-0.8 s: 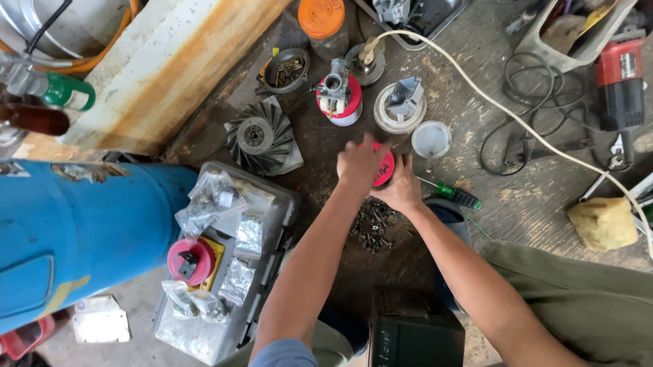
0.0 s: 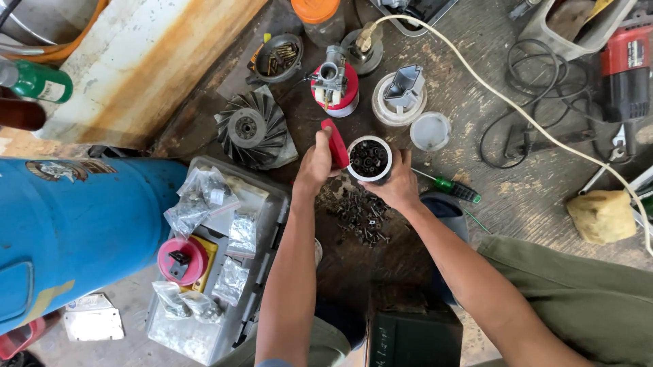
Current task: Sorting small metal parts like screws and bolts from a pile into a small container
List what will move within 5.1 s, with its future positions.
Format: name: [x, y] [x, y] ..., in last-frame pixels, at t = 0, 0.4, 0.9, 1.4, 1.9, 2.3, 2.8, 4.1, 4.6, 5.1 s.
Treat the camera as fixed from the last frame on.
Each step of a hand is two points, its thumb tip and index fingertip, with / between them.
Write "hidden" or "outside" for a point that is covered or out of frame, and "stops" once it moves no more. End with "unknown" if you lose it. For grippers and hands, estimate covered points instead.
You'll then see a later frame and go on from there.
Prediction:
red plastic lid: [336, 144] [328, 146] [323, 162] [324, 172] [329, 168] [329, 168] [328, 172] [322, 156] stops
small silver metal nut: hidden hidden hidden hidden [372, 163] [380, 170] [376, 170] [398, 144] [399, 144] [394, 149]
left hand: [332, 123]/[336, 146] [321, 128]/[333, 145] [316, 147]/[329, 159] [318, 161]/[334, 172] [317, 155]/[333, 165] [316, 157]/[336, 160] [317, 161]/[341, 165] [311, 145]/[307, 144] [314, 144]/[313, 152] [331, 148]/[313, 150]
right hand: [364, 183]/[389, 145] [386, 171]/[399, 145] [385, 167]/[391, 167] [386, 165]/[391, 164] [377, 167]/[375, 158] [381, 180]/[382, 165] [378, 180]/[371, 163] [400, 147]/[396, 139] [402, 151]/[398, 138] [392, 158]/[391, 141]

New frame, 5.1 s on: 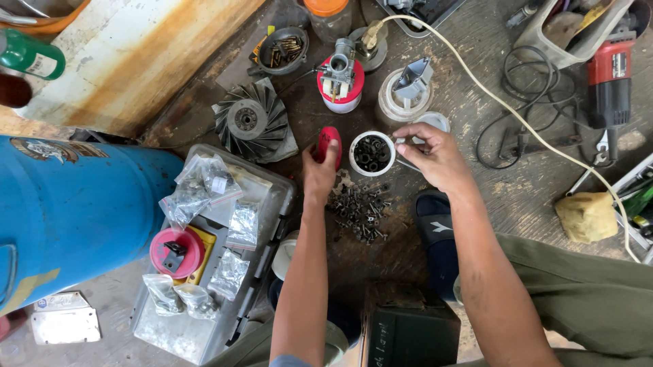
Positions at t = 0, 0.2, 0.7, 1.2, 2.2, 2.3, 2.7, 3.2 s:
red plastic lid: [329, 147] [326, 144] [328, 149] [326, 147] [324, 164] stops
small silver metal nut: [400, 141] [397, 145] [405, 143] [410, 153] [377, 143] [375, 145] [368, 156] [416, 139]
left hand: [334, 142]/[313, 145] [342, 149]/[308, 140] [342, 160]/[312, 142] [332, 144]/[325, 137] [374, 177]/[373, 164] [367, 183]/[368, 168] [359, 194]/[357, 182] [353, 226]/[342, 216]
right hand: [398, 149]/[398, 133] [395, 155]/[395, 138] [405, 150]/[402, 135] [410, 160]/[409, 146] [387, 137]/[366, 142] [385, 140]/[367, 144] [376, 149]/[358, 150] [423, 139]/[422, 132]

